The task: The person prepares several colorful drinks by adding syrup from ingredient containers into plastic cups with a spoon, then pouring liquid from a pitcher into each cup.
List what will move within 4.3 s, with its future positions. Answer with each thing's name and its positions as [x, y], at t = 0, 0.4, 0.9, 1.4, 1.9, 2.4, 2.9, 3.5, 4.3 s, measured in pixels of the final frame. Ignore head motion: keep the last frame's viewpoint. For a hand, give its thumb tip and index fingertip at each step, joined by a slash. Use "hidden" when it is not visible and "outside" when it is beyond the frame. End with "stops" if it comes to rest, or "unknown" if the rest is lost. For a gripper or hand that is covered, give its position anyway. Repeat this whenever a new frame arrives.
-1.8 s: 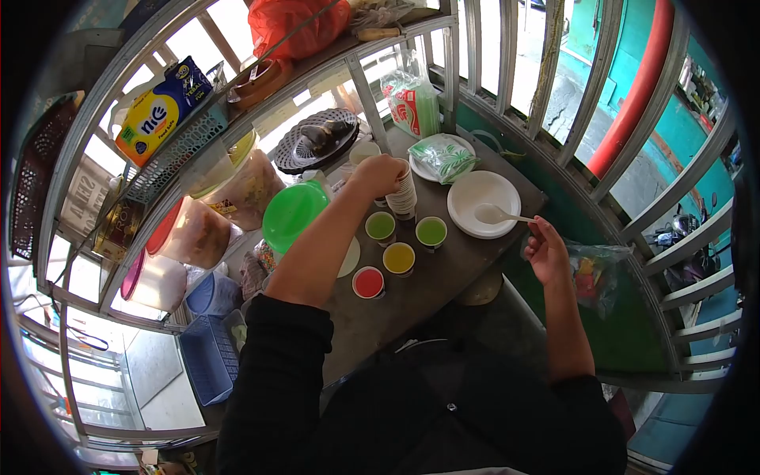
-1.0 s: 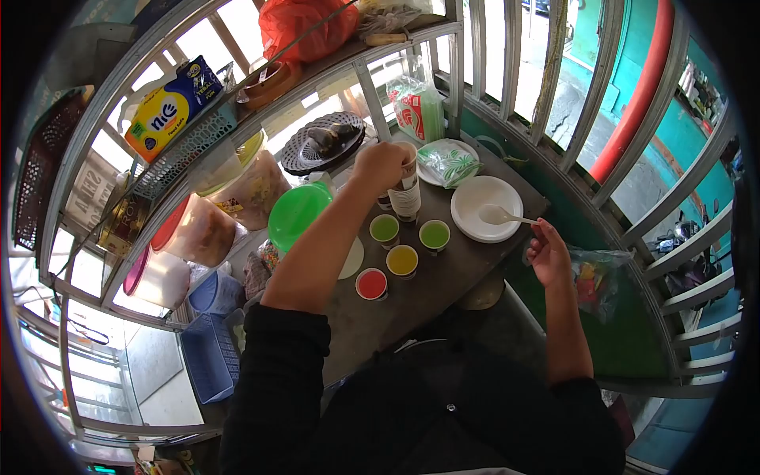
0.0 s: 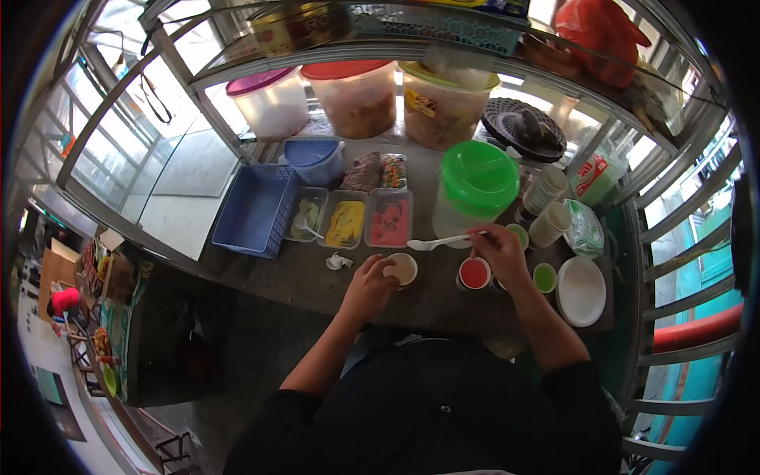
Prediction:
paper cup: [400, 270] [377, 267] [346, 275] [322, 266] [298, 258] [303, 270] [306, 268] stops
white plastic spoon: [437, 242] [396, 250] [359, 272] [331, 260] [298, 248] [309, 257] [311, 254] [317, 256] [319, 255]
white plastic spoon: [309, 228] [309, 228] [309, 228] [309, 228] [309, 228] [309, 228] [309, 228] [331, 217] [360, 211]
left hand: [393, 290]/[397, 282] [365, 287]/[372, 280] [350, 294]/[355, 251] [327, 288]/[323, 232] [308, 277]/[289, 225] [310, 286]/[303, 244] [312, 283]/[303, 252] stops
right hand: [472, 236]/[466, 233] [424, 232]/[419, 232] [373, 269]/[370, 265] [341, 255]/[339, 252] [310, 239]/[306, 230] [327, 233]/[328, 224] [320, 237]/[320, 232] [345, 238]/[346, 231] [373, 225]/[376, 221]

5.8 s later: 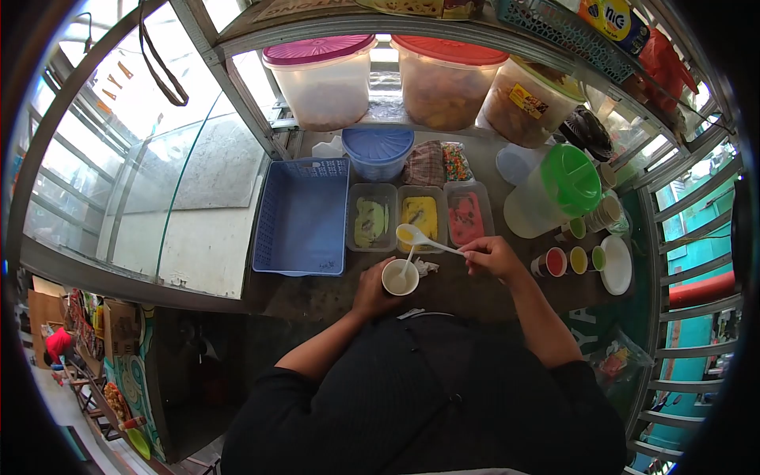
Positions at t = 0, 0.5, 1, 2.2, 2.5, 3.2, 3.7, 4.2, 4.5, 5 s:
paper cup: [400, 278] [399, 277] [398, 276] [398, 278] [400, 276] [399, 277] [396, 277] [445, 279] [476, 285] [481, 287]
white plastic spoon: [407, 262] [409, 256] [409, 255] [403, 262] [405, 260] [405, 260] [399, 262] [447, 263] [480, 271] [486, 268]
white plastic spoon: [426, 241] [422, 267] [420, 270] [435, 238] [444, 223] [442, 215] [435, 229] stops
left hand: [405, 294]/[393, 259] [402, 293]/[390, 258] [402, 293]/[389, 258] [405, 294]/[389, 259] [408, 296]/[391, 259] [402, 291]/[390, 257] [400, 287]/[386, 259] [451, 288]/[434, 261] [487, 297]/[466, 270] [491, 299]/[472, 275]
right hand: [466, 255]/[458, 252] [461, 274]/[455, 269] [462, 278]/[455, 272] [467, 245]/[463, 243] [479, 235]/[474, 233] [484, 231]/[479, 222] [516, 218]/[515, 209] [583, 160]/[584, 149] [581, 152]/[580, 140] [583, 176]/[583, 163]

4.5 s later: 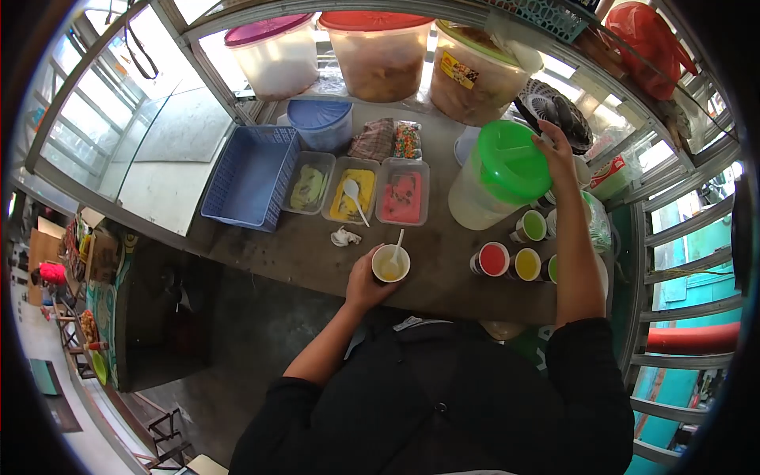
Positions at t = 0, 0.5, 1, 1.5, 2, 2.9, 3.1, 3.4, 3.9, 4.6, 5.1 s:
paper cup: [389, 264] [394, 266] [395, 268] [395, 270] [389, 282] [397, 279] [396, 281] [397, 278] [421, 250] [412, 262] [410, 263]
white plastic spoon: [397, 249] [403, 248] [402, 253] [401, 254] [393, 272] [394, 265] [393, 267] [392, 264] [422, 236] [421, 250] [412, 262]
clear pitcher with green lid: [502, 176] [488, 183] [473, 200] [456, 212] [433, 232] [437, 233] [432, 236] [439, 228] [491, 179] [501, 173] [501, 173]
left hand: [400, 279]/[379, 245] [405, 283]/[386, 252] [404, 286]/[387, 256] [407, 287]/[389, 255] [402, 297]/[382, 267] [406, 292]/[389, 262] [407, 294]/[388, 264] [407, 293]/[387, 264] [426, 267]/[410, 234] [415, 273]/[403, 247] [414, 272]/[400, 247]
right hand: [535, 134]/[538, 122] [518, 153]/[522, 139] [497, 172]/[497, 150] [479, 191]/[477, 168] [448, 213]/[443, 192] [454, 214]/[451, 199] [447, 217]/[444, 203] [458, 205]/[458, 188] [521, 144]/[525, 124] [464, 213]/[465, 192] [417, 262]/[410, 257]

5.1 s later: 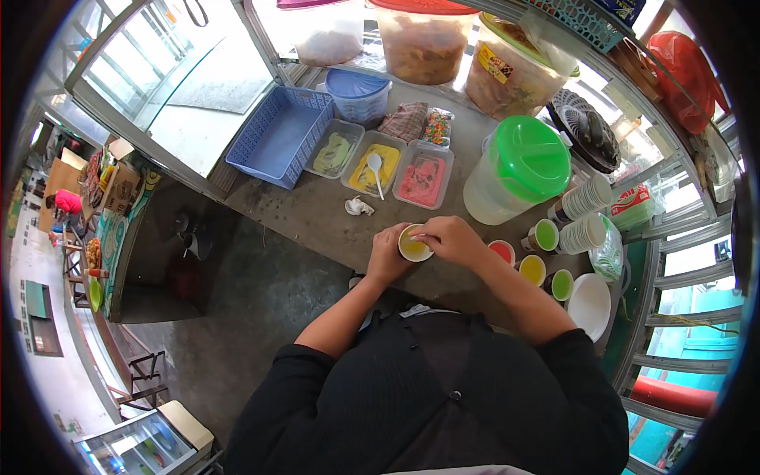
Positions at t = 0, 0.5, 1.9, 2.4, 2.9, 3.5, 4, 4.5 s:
white plastic spoon: [417, 240] [423, 240] [423, 241] [421, 247] [424, 233] [421, 233] [430, 234] [429, 229]
right hand: [421, 241]/[416, 235] [431, 234]/[428, 231] [437, 247]/[428, 242] [430, 256]/[424, 250] [435, 234]/[431, 228] [432, 234]/[428, 231] [442, 231]/[435, 227] [441, 229]/[435, 225]

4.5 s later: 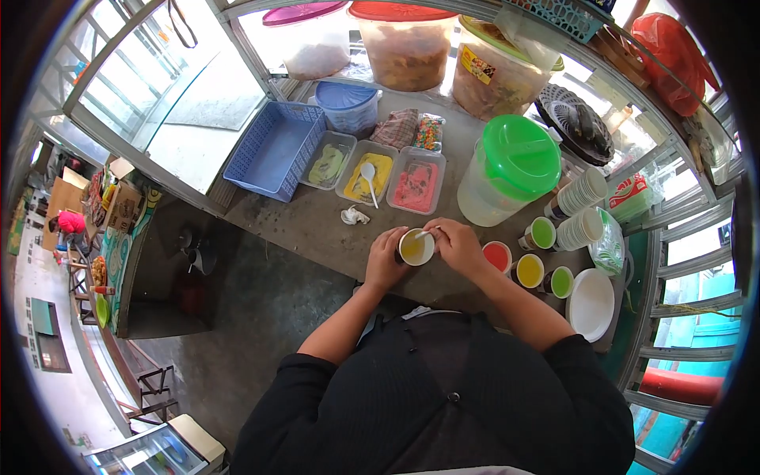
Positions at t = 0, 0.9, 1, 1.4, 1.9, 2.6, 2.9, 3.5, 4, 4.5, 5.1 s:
paper cup: [416, 247] [406, 243] [405, 243] [403, 246] [407, 248] [413, 246] [406, 242] [400, 240] [415, 250] [413, 246] [399, 238]
white plastic spoon: [422, 234] [429, 238] [428, 233] [410, 236] [420, 242] [429, 240] [427, 237] [428, 218] [421, 243] [424, 244] [422, 230]
left hand: [412, 258]/[405, 229] [403, 252]/[391, 228] [403, 250]/[390, 227] [408, 251]/[391, 228] [407, 252]/[395, 231] [405, 255]/[401, 229] [406, 252]/[392, 226] [407, 252]/[387, 225] [411, 259]/[406, 232] [406, 256]/[401, 230] [403, 250]/[384, 224]
right hand: [434, 233]/[428, 230] [452, 234]/[443, 234] [454, 228]/[446, 228] [434, 248]/[424, 239] [432, 241]/[428, 240] [438, 239]/[433, 238] [452, 234]/[444, 233] [467, 225]/[459, 223] [438, 246]/[428, 244] [437, 241]/[432, 239] [456, 227]/[446, 226]

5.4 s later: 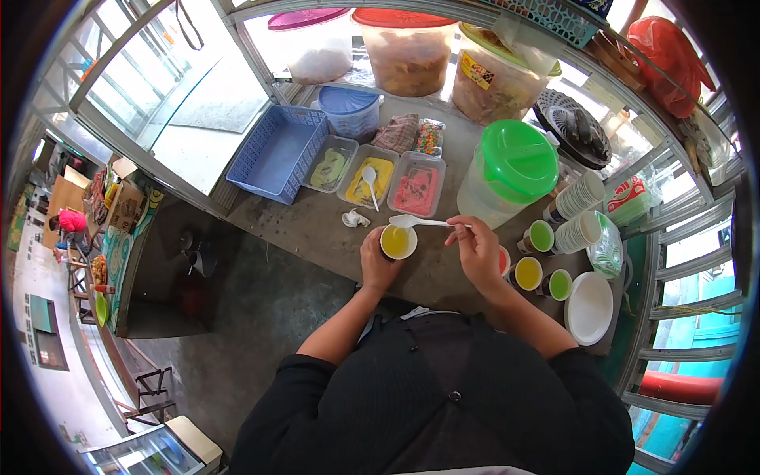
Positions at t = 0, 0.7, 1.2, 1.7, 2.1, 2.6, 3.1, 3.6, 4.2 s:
paper cup: [398, 242] [400, 245] [402, 245] [393, 242] [382, 241] [386, 241] stops
white plastic spoon: [420, 222] [415, 244] [417, 240] [407, 234] [396, 235] [400, 234] [406, 236] [397, 235] [393, 234]
clear pitcher with green lid: [508, 173] [508, 173] [509, 173] [506, 182] [493, 186] [496, 196] [475, 204] [460, 209] [452, 210]
left hand: [403, 252]/[384, 228] [414, 256]/[389, 230] [413, 259]/[392, 228] [406, 259]/[388, 226] [390, 260]/[380, 225] [389, 261]/[378, 226] [390, 262]/[381, 227] [384, 262]/[378, 221] [382, 265]/[380, 223]
right hand: [456, 226]/[451, 222] [476, 208]/[471, 199] [540, 136]/[542, 125] [537, 151]/[546, 146] [518, 160]/[534, 155] [518, 172]/[535, 168] [492, 180]/[511, 176] [473, 188]/[493, 181] [462, 190]/[481, 183]

